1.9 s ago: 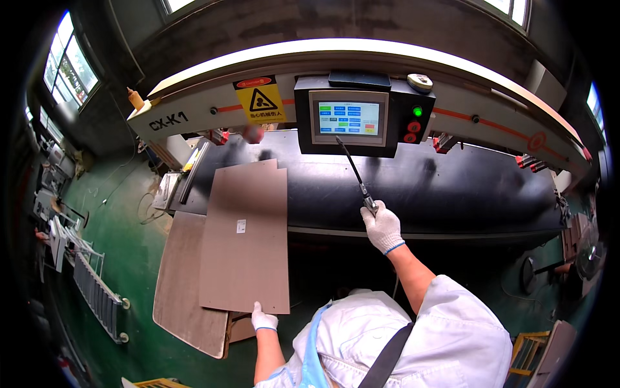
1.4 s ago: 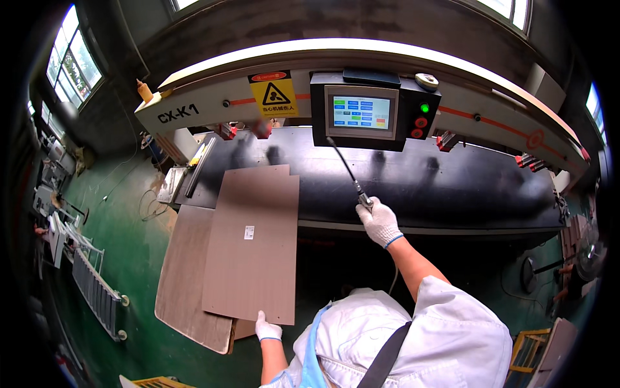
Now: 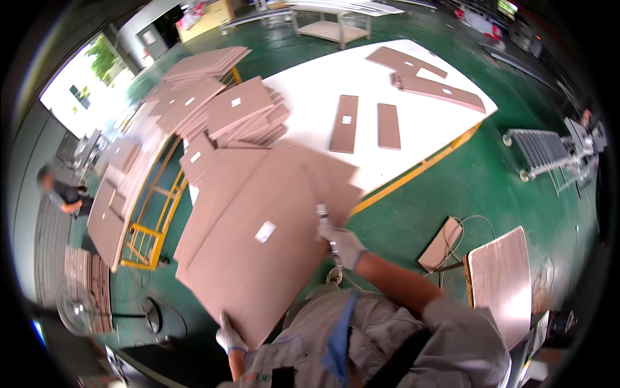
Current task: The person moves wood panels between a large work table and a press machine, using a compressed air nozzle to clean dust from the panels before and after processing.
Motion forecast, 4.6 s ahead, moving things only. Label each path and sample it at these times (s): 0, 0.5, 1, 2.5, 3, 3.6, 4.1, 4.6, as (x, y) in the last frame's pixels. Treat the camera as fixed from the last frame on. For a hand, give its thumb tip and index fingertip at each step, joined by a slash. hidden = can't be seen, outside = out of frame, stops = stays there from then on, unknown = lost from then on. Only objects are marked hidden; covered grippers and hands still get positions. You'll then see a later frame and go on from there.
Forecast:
compressed air nozzle gun: (325, 218) (365, 203) (427, 189) (444, 149) (443, 133) (437, 169) (462, 250) (418, 352)
large wide brown panel: (263, 242) (248, 217) (243, 196) hidden hidden hidden hidden hidden
long brown labelled panel: (443, 92) (443, 92) (443, 92) (446, 93) (452, 102) (443, 126) (488, 200) (462, 368)
long brown labelled panel: hidden (400, 77) (400, 77) (432, 84) (434, 95) (459, 85) (533, 158) (486, 354)
long brown labelled panel: hidden hidden hidden hidden (424, 94) (462, 86) (462, 86) hidden
left hand: (222, 312)/(235, 324) (259, 229)/(244, 220) (353, 160)/(335, 147) (405, 91)/(397, 79) (421, 113)/(405, 106) (420, 156)/(412, 155) (474, 178)/(475, 196) (471, 337)/(467, 338)
right hand: (322, 227)/(320, 237) (363, 214)/(366, 220) (429, 194)/(430, 196) (441, 151)/(440, 153) (442, 134)/(440, 137) (431, 170)/(431, 175) (454, 239)/(448, 249) (423, 337)/(415, 341)

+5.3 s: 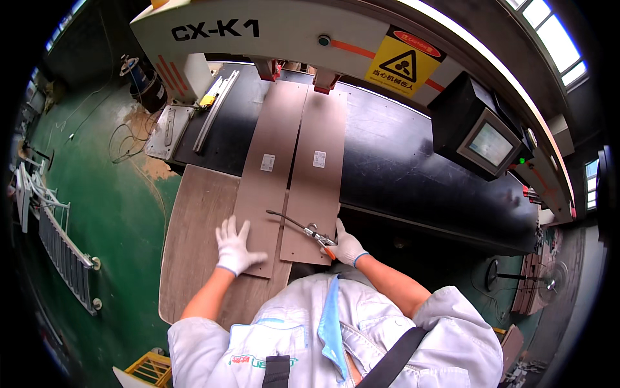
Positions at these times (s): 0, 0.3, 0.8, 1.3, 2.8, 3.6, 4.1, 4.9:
compressed air nozzle gun: (318, 237) (311, 227) (299, 206) (311, 181) (321, 126) (351, 180) (377, 238) hidden
long brown labelled panel: (317, 173) (303, 163) (295, 151) (291, 151) (292, 147) (294, 146) (300, 153) (300, 180)
long brown labelled panel: (265, 177) (257, 171) (252, 159) (247, 157) (238, 161) stops
left hand: (264, 254)/(245, 222) (266, 277)/(247, 245) (246, 260)/(234, 227) (244, 256)/(230, 221) (297, 242)/(311, 211) (295, 242)/(309, 209) (291, 245)/(254, 222) (342, 337)/(339, 340)
right hand: (322, 250)/(339, 218) (315, 241)/(334, 210) (303, 218)/(319, 191) (313, 199)/(315, 198) (313, 135)/(310, 151) (347, 193)/(353, 205) (388, 244)/(393, 243) (350, 179)/(357, 188)

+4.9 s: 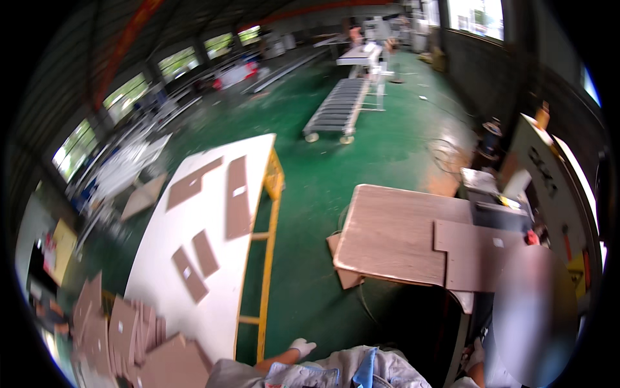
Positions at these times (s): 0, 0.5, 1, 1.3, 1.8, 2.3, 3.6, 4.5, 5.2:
compressed air nozzle gun: hidden hidden hidden hidden hidden hidden (478, 377) (475, 316) (467, 291)
long brown labelled panel: (480, 239) (480, 239) (480, 239) (480, 239) (480, 239) hidden (487, 244) (484, 250) (485, 251)
left hand: (316, 344)/(307, 343) outside (285, 373)/(283, 377) (298, 350)/(295, 353) (298, 370)/(294, 373) (302, 375)/(298, 377) (431, 252)/(432, 239) (469, 256)/(473, 230) (472, 251)/(472, 232)
right hand: (478, 337)/(469, 346) (455, 311)/(451, 323) (451, 312)/(445, 324) (452, 312)/(445, 324) (446, 304)/(440, 316) (427, 290)/(423, 303) (468, 373)/(456, 380) (469, 317)/(458, 325) (453, 289)/(455, 300)

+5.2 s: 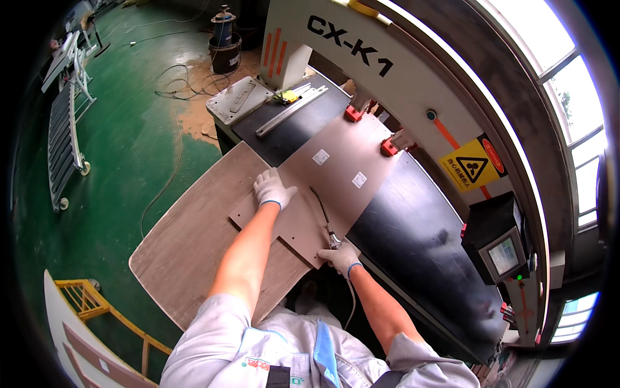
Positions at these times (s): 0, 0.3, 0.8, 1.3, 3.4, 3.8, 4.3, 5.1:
compressed air nozzle gun: (332, 238) (312, 257) (283, 173) (326, 251) (342, 231) (377, 195) (407, 176) (365, 316)
long brown labelled panel: (347, 194) (336, 208) (249, 257) (255, 291) (319, 168) (316, 165) (319, 166) (325, 166)
long brown labelled panel: (305, 170) (295, 183) (237, 206) (275, 243) (343, 206) (347, 201) (347, 201) (358, 209)
left hand: (294, 190)/(274, 169) (272, 196)/(259, 182) (221, 290)/(203, 277) (257, 294)/(223, 285) (268, 240)/(272, 209) (268, 237)/(269, 204) (270, 235)/(269, 201) (284, 241)/(272, 213)
right hand: (318, 252)/(331, 257) (298, 274)/(310, 280) (283, 199)/(290, 189) (328, 267)/(336, 259) (330, 252)/(356, 232) (369, 202)/(364, 211) (395, 184)/(388, 194) (361, 323)/(365, 330)

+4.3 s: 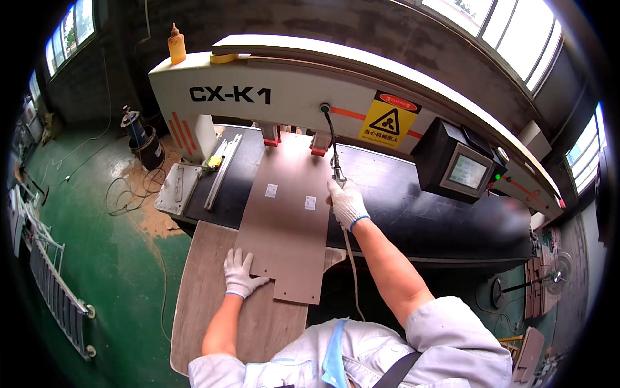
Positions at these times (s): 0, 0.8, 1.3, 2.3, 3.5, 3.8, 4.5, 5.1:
compressed air nozzle gun: (337, 169) (387, 297) (400, 237) stops
left hand: (266, 282)/(249, 255) (280, 279)/(257, 263) (290, 272)/(262, 269) stops
right hand: (331, 182)/(332, 193) (388, 304)/(396, 307) (397, 242)/(393, 256) stops

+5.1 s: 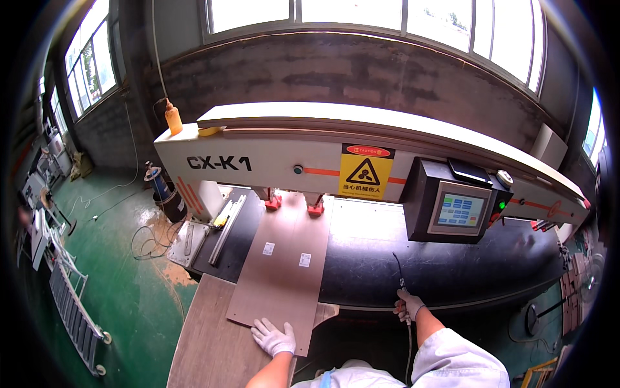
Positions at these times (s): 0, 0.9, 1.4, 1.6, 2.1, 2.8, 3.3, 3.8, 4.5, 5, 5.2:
compressed air nozzle gun: (402, 285) (403, 285) (394, 296) (363, 333) (364, 333) (377, 305) (394, 323) (375, 357) hidden hidden hidden
long brown labelled panel: hidden hidden (265, 259) (263, 257) (264, 264) (288, 319) (350, 322) (358, 379) hidden hidden hidden
long brown labelled panel: hidden hidden (302, 274) (301, 271) (303, 276) (342, 284) (300, 245) outside hidden hidden hidden
right hand: (399, 291)/(398, 305) (400, 290)/(398, 304) (391, 302)/(389, 312) (368, 340)/(376, 340) (362, 341)/(369, 350) (382, 310)/(390, 318) (388, 315)/(391, 324) (364, 353)/(366, 361) unknown

